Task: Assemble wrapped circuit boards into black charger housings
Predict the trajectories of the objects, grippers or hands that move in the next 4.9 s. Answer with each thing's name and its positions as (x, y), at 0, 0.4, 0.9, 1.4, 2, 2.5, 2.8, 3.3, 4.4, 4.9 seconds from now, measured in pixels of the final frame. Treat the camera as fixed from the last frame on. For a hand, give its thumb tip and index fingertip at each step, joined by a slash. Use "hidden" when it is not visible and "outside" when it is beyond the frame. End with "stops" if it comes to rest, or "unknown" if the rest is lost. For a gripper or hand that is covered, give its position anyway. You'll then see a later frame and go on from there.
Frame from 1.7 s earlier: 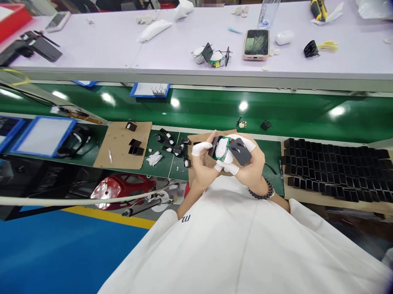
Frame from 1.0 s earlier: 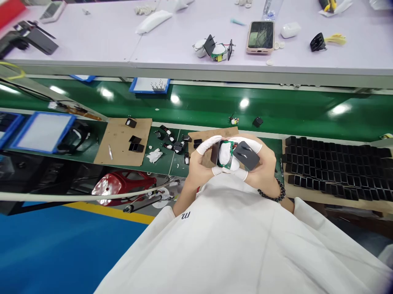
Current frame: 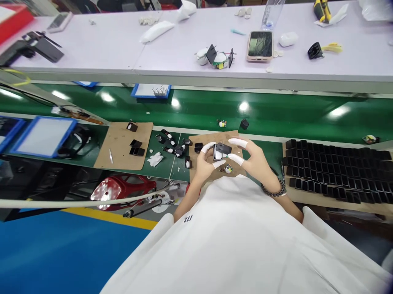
black charger housing: (219, 152) (218, 152) (216, 152) (226, 149) (238, 143) (236, 144) (236, 147) (237, 153) (239, 148) (241, 151)
wrapped circuit board with plug cap: (221, 150) (222, 152) (224, 149) (231, 145) hidden hidden hidden hidden hidden (249, 145)
wrapped circuit board with plug cap: (222, 123) (222, 123) (222, 123) (222, 123) (222, 123) (200, 106) (214, 156) stops
black charger unit: (244, 124) (244, 124) (244, 124) (244, 124) (244, 124) (244, 124) (244, 124) (219, 81) hidden hidden
left hand: (225, 158)/(215, 142) (226, 160)/(216, 142) (221, 155)/(216, 141) (225, 154)/(225, 140) (219, 128)/(216, 125) (207, 116)/(206, 113) (213, 132)/(210, 129) (201, 128)/(197, 121) unknown
right hand: (228, 153)/(227, 140) (224, 157)/(228, 145) (229, 153)/(228, 145) (231, 147)/(234, 147) (238, 141)/(239, 141) (234, 146)/(234, 147) (234, 148)/(235, 149) (234, 153)/(236, 153) (240, 142)/(240, 145) (247, 150)/(249, 143)

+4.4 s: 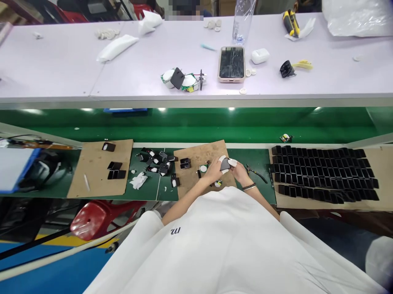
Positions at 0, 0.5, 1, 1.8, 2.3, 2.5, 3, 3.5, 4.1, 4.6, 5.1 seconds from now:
black charger housing: (225, 164) (221, 182) (220, 192) (216, 188) (219, 168) (224, 157) (219, 157) (218, 161) (217, 178) (212, 180) (201, 172)
wrapped circuit board with plug cap: hidden (229, 175) (227, 187) (220, 179) hidden hidden hidden hidden hidden hidden (211, 177)
right hand: (225, 158)/(225, 160) (226, 183)/(229, 172) (226, 194)/(229, 184) (221, 188)/(223, 184) (218, 169)/(219, 166) (224, 159)/(221, 158) (219, 160)/(216, 157) (219, 157)/(221, 158) (223, 172)/(221, 174) (219, 177)/(223, 180) (225, 172)/(228, 176)

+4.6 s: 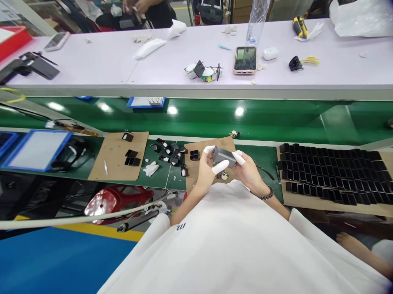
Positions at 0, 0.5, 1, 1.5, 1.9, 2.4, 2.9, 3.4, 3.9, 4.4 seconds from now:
black charger housing: (223, 157) (213, 152) (225, 151) (216, 145) hidden hidden hidden hidden hidden hidden
wrapped circuit board with plug cap: (234, 134) (234, 134) (234, 134) (234, 134) (222, 119) (212, 106) (228, 142) (226, 143) (231, 153) (226, 173)
black charger housing: (194, 157) (194, 157) (194, 157) (194, 157) (194, 157) (194, 157) (195, 157) (197, 164) (201, 172) (202, 165)
left hand: (228, 160)/(217, 150) (210, 149)/(221, 154) (222, 148)/(223, 151) unknown
right hand: (231, 152)/(234, 159) (237, 148)/(238, 155) (225, 155)/(224, 148) (220, 149)/(216, 142) (204, 133)/(205, 130) (215, 145)/(213, 143) (230, 163)/(232, 160) (223, 153)/(226, 150) (234, 154)/(234, 155) (242, 154)/(234, 159)

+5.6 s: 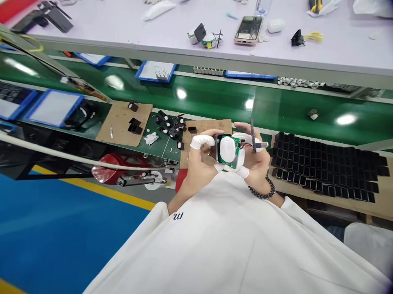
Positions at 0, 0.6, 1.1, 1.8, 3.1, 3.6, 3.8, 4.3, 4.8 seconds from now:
wrapped circuit board with plug cap: (229, 150) (226, 153) (223, 152) (226, 151) (229, 141) (235, 137) (234, 138) (230, 138) (230, 137)
black charger housing: (217, 147) (215, 150) (214, 150) (216, 149) (219, 140) (222, 138) (221, 138) stops
left hand: (238, 165)/(215, 146) (236, 166)/(213, 150) (236, 167)/(215, 151) (238, 166)/(216, 149) (240, 156)/(220, 138) (235, 153)/(223, 136) (235, 154)/(222, 136) (236, 154)/(219, 137) (238, 154)/(218, 135)
right hand: (221, 172)/(233, 138) (222, 175)/(232, 141) (218, 173)/(228, 143) (220, 174)/(231, 142) (223, 160)/(233, 132) (230, 154)/(241, 124) (230, 153)/(239, 125) (228, 154)/(234, 127) (225, 155)/(234, 127)

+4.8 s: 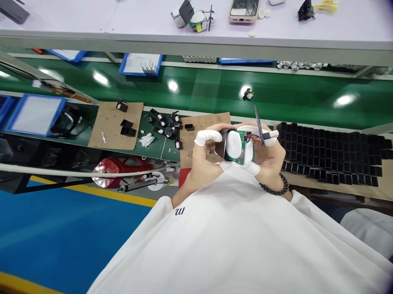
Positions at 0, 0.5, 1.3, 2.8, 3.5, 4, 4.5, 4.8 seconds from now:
wrapped circuit board with plug cap: (235, 145) (234, 144) (231, 146) (227, 125) (237, 118) (233, 120) (226, 132) (225, 134)
black charger housing: (220, 144) (220, 143) (220, 143) (226, 127) (236, 120) (232, 123) (226, 135) (226, 137)
wrapped circuit board with plug cap: (248, 95) (248, 95) (248, 95) (248, 95) (208, 109) (200, 112) (200, 138) (195, 146)
left hand: (245, 163)/(221, 143) (245, 162)/(223, 142) (243, 161)/(221, 142) (223, 129)/(218, 121) unknown
right hand: (231, 166)/(240, 134) (232, 162)/(242, 129) (230, 163)/(236, 132) (220, 132)/(226, 117) (232, 122)/(237, 116) (227, 124)/(233, 117) (221, 138)/(227, 128) (222, 141)/(226, 129)

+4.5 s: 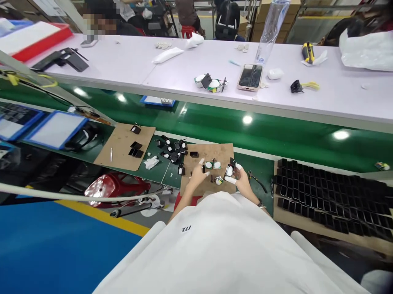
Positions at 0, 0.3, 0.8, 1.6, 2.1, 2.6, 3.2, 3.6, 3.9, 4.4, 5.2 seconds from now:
wrapped circuit board with plug cap: (230, 170) (229, 174) (227, 189) (238, 197) (235, 197) (226, 196) (228, 188) (228, 183) (229, 179) hidden hidden
black charger housing: (229, 172) (229, 177) (225, 197) (231, 200) (229, 207) (223, 199) (223, 193) (223, 188) (225, 183) (228, 168) (230, 172)
wrapped circuit board with plug cap: (204, 170) (197, 176) stops
left hand: (212, 174)/(206, 160) (231, 189)/(228, 165) (225, 204)/(229, 184) (235, 205)/(237, 187) (234, 210)/(235, 199) (225, 207)/(225, 189) (220, 195)/(224, 180) (219, 191)/(224, 176) (222, 188)/(224, 175) (207, 184)/(203, 175) (184, 204)/(179, 201)
right hand: (224, 176)/(230, 165) (226, 182)/(230, 169) (231, 190)/(232, 179) (244, 201)/(243, 193) (236, 204)/(235, 199) (227, 202)/(226, 198) (229, 192)/(228, 191) (227, 191)/(227, 190) (228, 186)/(228, 184) (228, 172)/(227, 169) (228, 173)/(227, 169)

